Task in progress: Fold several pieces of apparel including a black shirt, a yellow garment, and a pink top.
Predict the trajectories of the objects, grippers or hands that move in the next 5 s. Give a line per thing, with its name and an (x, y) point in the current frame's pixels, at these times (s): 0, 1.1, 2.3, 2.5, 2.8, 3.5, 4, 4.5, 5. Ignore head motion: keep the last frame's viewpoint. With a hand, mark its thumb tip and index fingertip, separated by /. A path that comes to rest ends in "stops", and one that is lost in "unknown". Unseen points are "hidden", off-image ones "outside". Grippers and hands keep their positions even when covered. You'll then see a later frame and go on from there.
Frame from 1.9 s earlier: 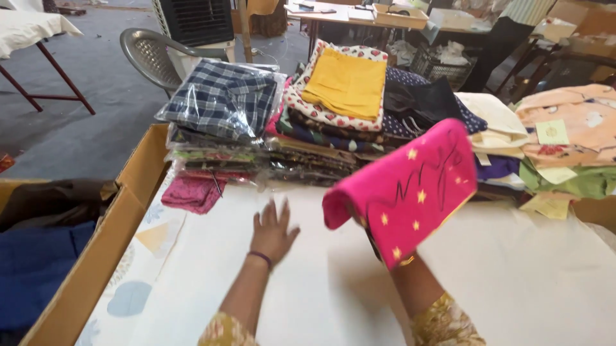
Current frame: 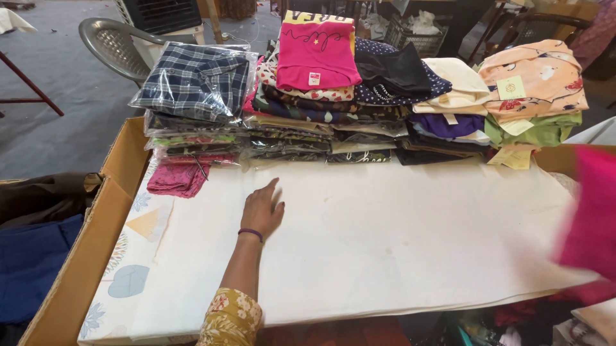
plain pink pants: (589, 216) (367, 225) (360, 224) (331, 214) (325, 209) (331, 205) (329, 199) (313, 209) (307, 201)
left hand: (281, 204)/(276, 178) (317, 249)/(320, 220) (301, 220)/(304, 214) (266, 195)/(268, 187) (230, 191)/(234, 186) (357, 199)/(354, 180) (314, 187)/(318, 184) (237, 214)/(224, 206) (205, 164)/(199, 169)
right hand: (553, 201)/(561, 195) (402, 179)/(398, 180) (360, 230)/(356, 222) (379, 208)/(376, 205) (454, 174)/(443, 179) (412, 194)/(404, 188) (407, 180)/(398, 180) (407, 201)/(418, 195) (449, 170)/(455, 169)

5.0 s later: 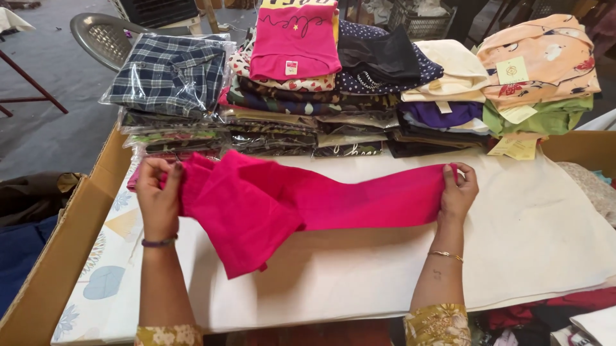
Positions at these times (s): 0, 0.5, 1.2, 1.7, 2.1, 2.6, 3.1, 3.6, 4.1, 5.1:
left hand: (180, 166)/(174, 172) (220, 208)/(207, 181) (186, 167)/(185, 159) (210, 187)/(198, 191) (222, 190)/(219, 180) (205, 207)/(196, 196) (208, 204)/(194, 186) (238, 196)/(234, 176) (233, 194)/(236, 179) (214, 185)/(207, 175)
right hand: (445, 166)/(452, 164) (416, 193)/(429, 171) (427, 174)/(432, 161) (410, 186)/(417, 177) (412, 192)/(410, 179) (398, 192)/(400, 177) (406, 190)/(403, 174) (333, 198)/(336, 181) (315, 209)/(314, 192) (365, 176)/(360, 176)

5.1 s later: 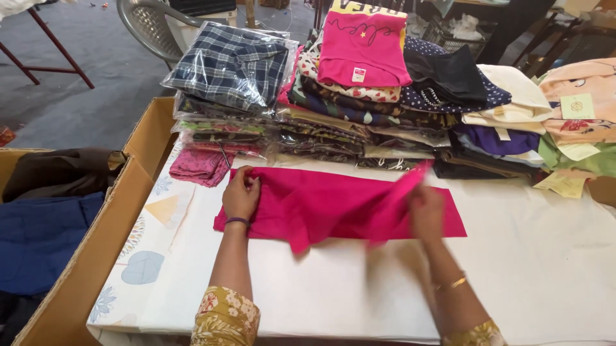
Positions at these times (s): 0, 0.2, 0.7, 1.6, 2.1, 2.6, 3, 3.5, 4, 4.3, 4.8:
left hand: (258, 180)/(251, 169) (256, 181)/(252, 167) (251, 184)/(242, 167) (291, 185)/(286, 167) (316, 206)/(303, 176) (281, 181)/(279, 169) (267, 176)/(266, 163) (265, 171)/(263, 166) (369, 226)/(369, 193) (373, 242)/(378, 221) (367, 230)/(368, 221)
right hand: (414, 192)/(407, 191) (443, 179)/(434, 178) (415, 181)/(422, 170) (455, 191)/(461, 194) (465, 209)/(471, 202) (416, 191)/(415, 187) (437, 184)/(438, 183) (441, 186)/(443, 180) (445, 197)/(453, 197) (439, 192)/(446, 184) (413, 192)/(420, 180)

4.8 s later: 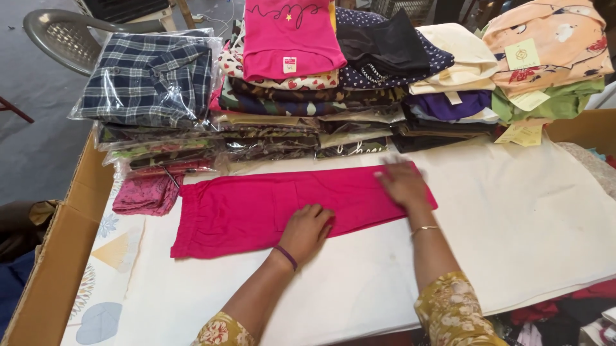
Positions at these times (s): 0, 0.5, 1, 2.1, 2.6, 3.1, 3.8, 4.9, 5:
plain pink pants: (303, 207) (304, 207) (302, 208) (302, 207) (303, 207) (303, 209) (269, 212) (261, 211) (262, 212)
left hand: (331, 228)/(331, 218) (346, 247)/(341, 238) (351, 259)/(346, 239) (335, 233)/(319, 199) (335, 232)/(322, 200) (333, 234)/(321, 202) (294, 192)/(286, 177) (264, 205)/(260, 186) (260, 203)/(254, 185)
right hand: (375, 176)/(382, 161) (414, 175)/(420, 176) (329, 195)/(329, 174) (330, 194)/(331, 173) (336, 189)/(338, 171) (397, 176)/(423, 163) (363, 174)/(361, 150) (351, 244)/(331, 206) (336, 233)/(330, 194)

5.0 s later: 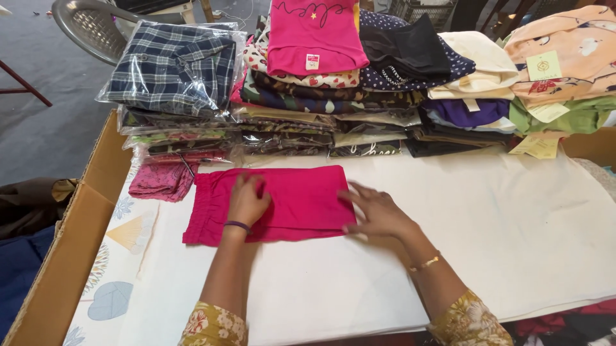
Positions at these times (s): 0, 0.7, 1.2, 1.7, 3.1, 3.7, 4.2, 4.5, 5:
plain pink pants: (272, 205) (272, 204) (272, 202) (319, 204) (291, 214) (291, 215) (291, 216) (293, 218) (288, 218)
left hand: (271, 195)/(265, 177) (306, 199)/(288, 176) (286, 192)/(279, 172) (325, 213)/(320, 191) (313, 201)/(303, 178) (287, 194)/(283, 168) (271, 190)/(258, 172) (263, 184)/(246, 182) (271, 186)/(255, 180)
right hand: (346, 229)/(341, 191) (327, 184)/(342, 165) (344, 192)/(344, 186) (374, 170)/(372, 139) (302, 237)/(308, 195) (291, 234)/(292, 199) (305, 217)/(307, 191) (305, 212)/(309, 183) (287, 239)/(284, 208)

